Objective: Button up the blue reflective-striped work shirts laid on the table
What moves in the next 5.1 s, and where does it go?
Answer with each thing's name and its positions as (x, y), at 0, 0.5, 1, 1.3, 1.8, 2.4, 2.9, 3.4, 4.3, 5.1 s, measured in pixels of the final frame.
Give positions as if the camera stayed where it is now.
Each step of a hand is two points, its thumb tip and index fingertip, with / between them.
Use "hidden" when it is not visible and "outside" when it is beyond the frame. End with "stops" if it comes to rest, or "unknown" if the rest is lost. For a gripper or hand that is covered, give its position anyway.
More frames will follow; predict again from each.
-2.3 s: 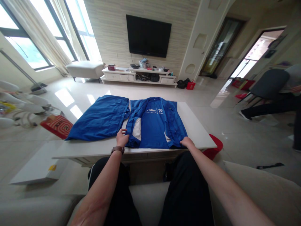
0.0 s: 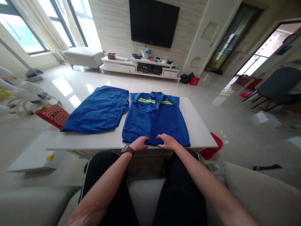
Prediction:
left hand: (147, 146)/(150, 140) (147, 146)/(151, 141) (147, 146)/(151, 141) (147, 146)/(151, 141) (147, 146)/(151, 141) (147, 146)/(151, 141) (148, 150)/(154, 144) stops
right hand: (158, 145)/(156, 139) (161, 143)/(157, 143) (162, 145)/(154, 143) (162, 146)/(153, 143) (162, 148)/(153, 143) (160, 148)/(153, 143) (159, 147)/(153, 142) (159, 147)/(154, 144) stops

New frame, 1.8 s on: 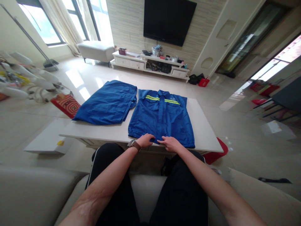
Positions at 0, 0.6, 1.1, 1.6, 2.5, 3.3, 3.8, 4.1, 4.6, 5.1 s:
blue reflective-striped work shirt: (161, 117) (161, 117) (161, 116) (161, 116) (161, 116) (161, 116) (161, 116) (161, 121) (162, 124) (162, 125)
left hand: (151, 143)/(156, 138) (152, 143)/(156, 139) (152, 146)/(158, 142) (153, 148)/(159, 142) (153, 147)/(159, 143) (152, 147)/(158, 142) (146, 144)/(146, 132) (145, 142)/(145, 140) (141, 148)/(148, 136) (144, 148)/(149, 135)
right hand: (166, 146)/(157, 141) (164, 146)/(157, 141) (163, 145)/(158, 140) (163, 145)/(158, 142) (163, 146)/(159, 143) (164, 145)/(158, 143) (164, 145)/(165, 132) (164, 145)/(167, 139) (170, 153)/(169, 141) (173, 150)/(170, 139)

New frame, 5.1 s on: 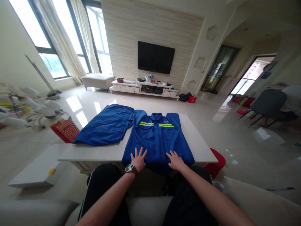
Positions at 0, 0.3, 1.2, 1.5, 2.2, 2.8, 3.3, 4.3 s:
blue reflective-striped work shirt: (158, 141) (158, 142) (159, 144) (159, 147) (160, 151) (161, 156) stops
left hand: (142, 165)/(146, 152) (143, 166)/(146, 159) (149, 167)/(153, 153) (151, 165)/(153, 158) (153, 165)/(155, 153) (153, 165)/(155, 157) stops
right hand: (170, 164)/(167, 153) (167, 160)/(167, 158) (162, 157)/(160, 150) (163, 155)/(162, 152) (162, 155)/(160, 148) (161, 150)/(159, 145) (163, 144)/(162, 145) (161, 147)/(158, 143)

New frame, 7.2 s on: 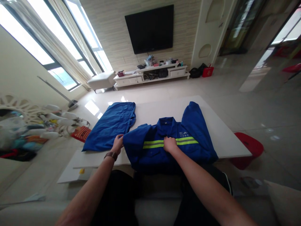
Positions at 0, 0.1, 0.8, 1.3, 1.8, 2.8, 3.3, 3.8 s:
blue reflective-striped work shirt: (167, 156) (168, 156) (168, 154) (166, 155) (167, 145) (168, 140) (168, 138) (168, 137)
left hand: (128, 134)/(127, 135) (131, 130)/(132, 132) (116, 125)/(111, 120) (114, 146)/(102, 138) (156, 141)/(155, 134) (159, 143)/(158, 130) stops
right hand: (166, 144)/(165, 140) (166, 144)/(166, 139) (165, 143)/(166, 141) (167, 143)/(166, 133) (164, 138)/(165, 126) unknown

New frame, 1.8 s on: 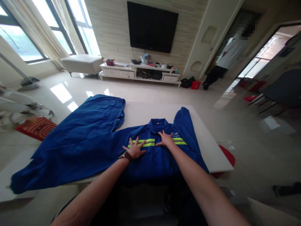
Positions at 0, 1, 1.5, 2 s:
blue reflective-striped work shirt: (159, 155) (158, 149) (158, 146) (159, 146)

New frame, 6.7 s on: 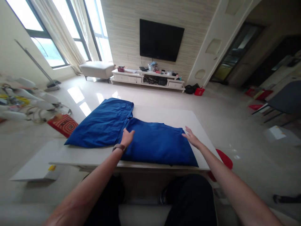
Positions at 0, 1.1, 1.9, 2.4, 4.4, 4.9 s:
blue reflective-striped work shirt: (159, 144) (185, 127) (185, 122) stops
blue reflective-striped work shirt: (101, 124) (101, 124) (101, 124) (98, 125) hidden (143, 130)
left hand: (135, 130)/(131, 127) (150, 149)/(154, 147) (152, 151)/(154, 150) (146, 162)/(149, 153) unknown
right hand: (182, 134)/(185, 126) (182, 132)/(189, 132) (173, 130)/(173, 131) (114, 145)/(111, 140) unknown

